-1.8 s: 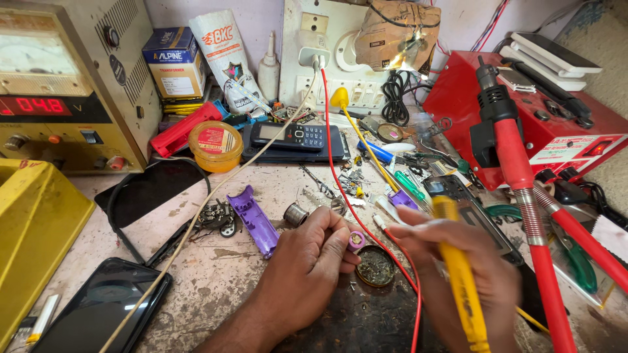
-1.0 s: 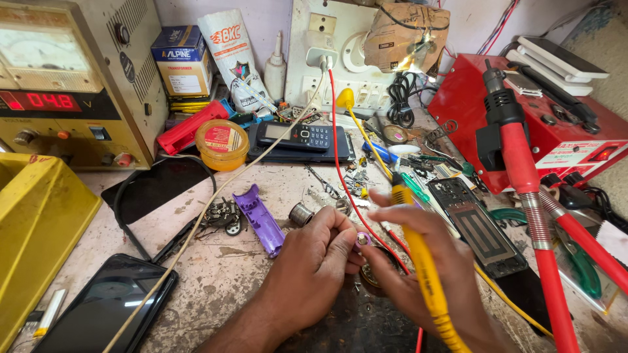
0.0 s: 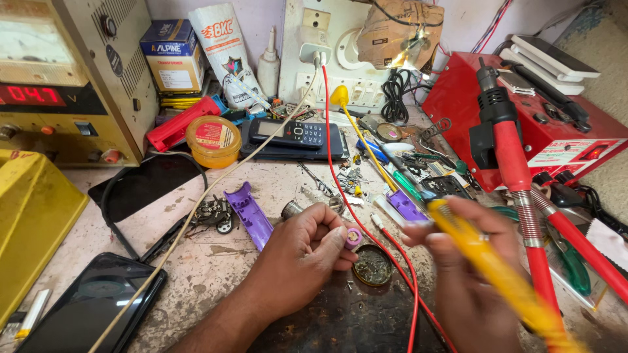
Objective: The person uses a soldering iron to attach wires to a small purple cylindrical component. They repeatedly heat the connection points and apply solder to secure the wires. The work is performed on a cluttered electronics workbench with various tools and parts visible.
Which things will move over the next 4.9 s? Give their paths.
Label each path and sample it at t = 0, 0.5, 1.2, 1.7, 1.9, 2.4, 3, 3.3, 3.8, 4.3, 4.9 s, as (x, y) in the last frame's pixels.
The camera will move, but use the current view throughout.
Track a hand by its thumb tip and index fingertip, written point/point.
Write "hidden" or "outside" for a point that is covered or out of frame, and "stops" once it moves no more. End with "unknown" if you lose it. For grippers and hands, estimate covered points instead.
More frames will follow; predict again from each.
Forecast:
yellow soldering iron: (473, 247) (548, 249) (513, 276) (509, 265) (508, 266) (504, 269) (506, 257) (509, 251) (505, 246) (499, 246) (494, 233)
right hand: (439, 233)/(454, 204) (546, 253)/(536, 233) (497, 267)/(506, 248) (488, 256)/(498, 238) (487, 255)/(496, 238) (481, 259)/(491, 242) (488, 249)/(495, 234) (496, 239)/(499, 228) (488, 237)/(492, 233) (481, 236)/(485, 226) (472, 228)/(472, 216)

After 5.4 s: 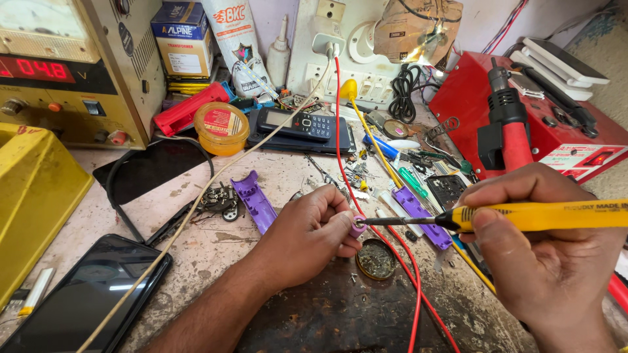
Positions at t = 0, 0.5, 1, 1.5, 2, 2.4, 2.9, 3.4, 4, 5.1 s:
left hand: (351, 214)/(348, 221) (342, 210)/(347, 211) (341, 211)/(348, 210) (341, 208)/(347, 208) (340, 208)/(348, 209) (341, 220)/(349, 217) (354, 233)/(349, 213) (353, 234)/(349, 212) (351, 235)/(346, 218) (345, 213)/(366, 209)

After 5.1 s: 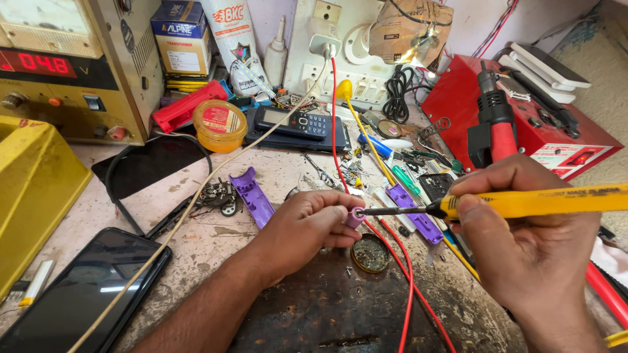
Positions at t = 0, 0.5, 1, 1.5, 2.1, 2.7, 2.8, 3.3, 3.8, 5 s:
left hand: (342, 209)/(362, 206) (347, 211)/(347, 212) (344, 208)/(344, 215) stops
right hand: (469, 200)/(463, 196) (472, 199)/(467, 197) (468, 199)/(464, 194) (466, 203)/(465, 195) (466, 202)/(465, 194) (465, 203)/(464, 195) (466, 203)/(465, 195) (468, 202)/(463, 191) (461, 187)/(464, 194) (462, 193)/(461, 196)

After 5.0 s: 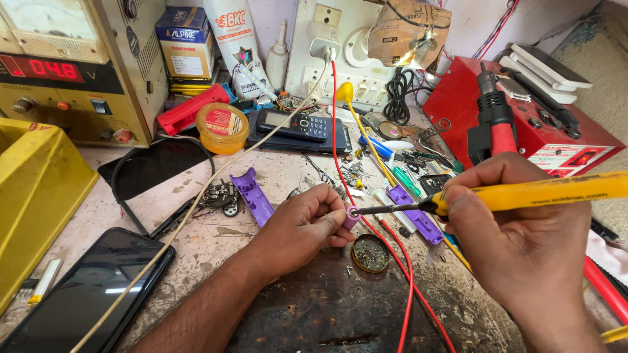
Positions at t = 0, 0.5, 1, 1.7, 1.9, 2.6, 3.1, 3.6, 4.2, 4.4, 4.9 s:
left hand: (343, 211)/(342, 219) (342, 213)/(342, 219) (342, 214)/(342, 219) (339, 210)/(339, 215) (339, 209)/(347, 209) (344, 208)/(361, 214) (341, 204)/(360, 214) (343, 205)/(362, 213) (332, 223)/(350, 193) (336, 229)/(348, 203) (362, 226)/(343, 208)

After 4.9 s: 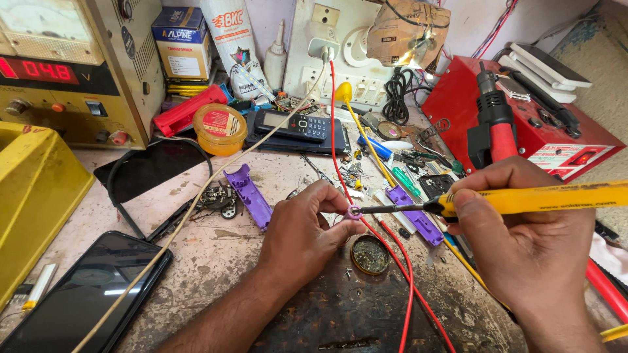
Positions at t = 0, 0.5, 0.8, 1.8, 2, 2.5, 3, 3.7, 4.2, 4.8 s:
yellow soldering iron: (496, 201) (495, 199) (497, 197) (503, 205) (510, 210) (509, 213) (505, 212) (501, 225) (502, 225) (502, 214)
small purple cylindrical battery: (352, 215) (353, 215) (355, 213) (357, 221) (357, 223) (357, 223) (352, 225) stops
left hand: (361, 228)/(341, 210) (359, 230)/(341, 205) (360, 222)/(343, 202) (357, 233)/(356, 214) (356, 232)/(356, 215) (348, 219)/(349, 217) (343, 212)/(340, 222) stops
right hand: (465, 193)/(462, 191) (462, 190)/(461, 192) (463, 186)/(462, 190) (474, 197)/(474, 193) (487, 202)/(485, 198) (482, 204)/(481, 200) (476, 201)/(474, 202) (476, 221)/(478, 208) (480, 217)/(482, 210) (474, 204)/(473, 202)

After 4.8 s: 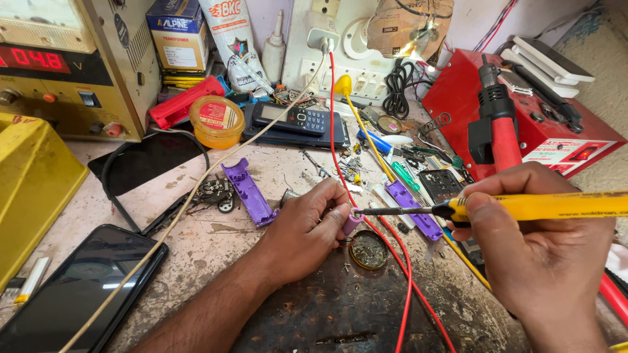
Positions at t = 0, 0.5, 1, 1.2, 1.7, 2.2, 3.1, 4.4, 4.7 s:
left hand: (346, 207)/(341, 216) (348, 210)/(343, 216) (348, 213)/(351, 207) (365, 231)/(348, 202) (371, 232)/(347, 199) (367, 226)/(341, 201) (361, 224)/(352, 205) (361, 222)/(355, 201) (361, 222)/(352, 205)

